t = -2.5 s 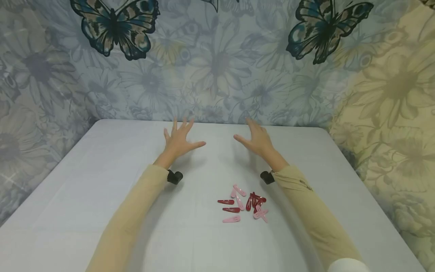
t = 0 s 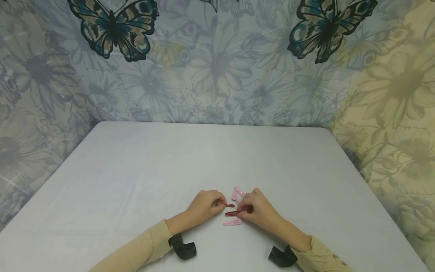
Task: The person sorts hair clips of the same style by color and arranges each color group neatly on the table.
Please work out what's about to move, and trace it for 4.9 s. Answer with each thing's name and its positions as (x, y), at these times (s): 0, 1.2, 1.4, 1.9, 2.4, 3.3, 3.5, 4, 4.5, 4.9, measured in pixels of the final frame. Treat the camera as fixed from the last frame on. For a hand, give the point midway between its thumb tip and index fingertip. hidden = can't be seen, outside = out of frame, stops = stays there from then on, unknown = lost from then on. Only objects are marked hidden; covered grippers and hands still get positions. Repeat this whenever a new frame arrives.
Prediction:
red snap hair clip: (228, 205) (215, 187) (205, 183) (177, 162) (160, 148) (155, 146) stops
red snap hair clip: (233, 214) (232, 212) (233, 214) (234, 216) (238, 218) (238, 215) (239, 212) (234, 213) (233, 210) (231, 199)
left hand: (231, 206) (220, 190) (212, 186) (182, 163) (166, 151) (161, 147) stops
right hand: (244, 215) (242, 211) (243, 211) (242, 212) (244, 213) (242, 208) (243, 205) (239, 205) (239, 203) (238, 193)

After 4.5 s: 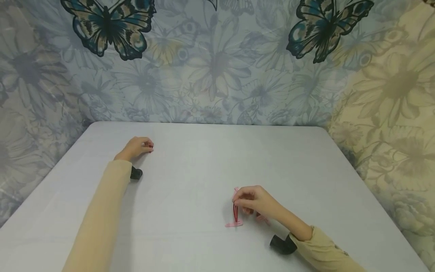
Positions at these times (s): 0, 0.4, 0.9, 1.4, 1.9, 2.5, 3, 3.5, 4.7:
red snap hair clip: (236, 212) (233, 200) (225, 169) (197, 148) (174, 142) (166, 142) (162, 146) stops
right hand: (241, 204) (240, 194) (228, 169) (202, 145) (179, 140) (173, 140) (170, 145) (170, 146) (223, 143)

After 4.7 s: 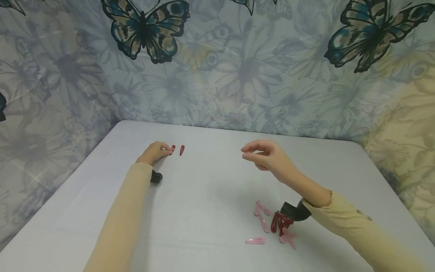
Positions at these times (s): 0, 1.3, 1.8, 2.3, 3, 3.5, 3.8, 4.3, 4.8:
red snap hair clip: hidden (284, 219) (284, 215) (293, 212) (298, 209) (286, 190) (264, 171) (227, 148) (202, 144)
right hand: (250, 155) (297, 215) (294, 219) (299, 215) (304, 207) (291, 188) (269, 168) (233, 145) (209, 143)

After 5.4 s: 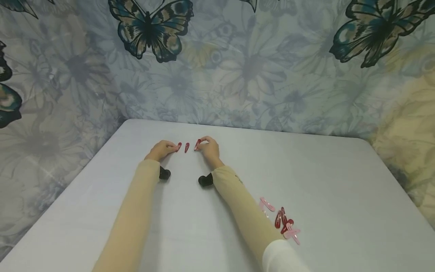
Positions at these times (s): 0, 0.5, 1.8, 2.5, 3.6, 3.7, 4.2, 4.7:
right hand: (203, 144) (201, 146) (215, 132) (239, 141) (287, 214) (286, 215) (287, 216) (294, 220)

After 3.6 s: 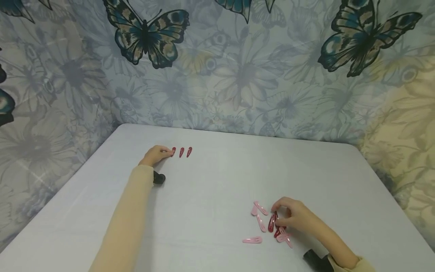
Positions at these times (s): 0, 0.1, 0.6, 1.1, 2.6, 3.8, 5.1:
red snap hair clip: (276, 218) (276, 218) (277, 219) (282, 219) (284, 200) (237, 157) (199, 151)
right hand: (279, 218) (279, 219) (280, 219) (286, 223) (287, 197) (241, 154) (204, 148)

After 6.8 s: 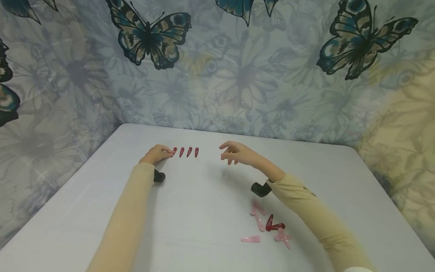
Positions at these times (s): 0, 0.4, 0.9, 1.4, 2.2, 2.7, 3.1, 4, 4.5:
red snap hair clip: (269, 223) (269, 223) (269, 223) (269, 223) (268, 222) (272, 214) (273, 211) (243, 169) (227, 164)
right hand: (226, 153) (259, 175) (274, 200) (273, 220) (272, 227) (277, 214) (279, 210) (249, 168) (234, 162)

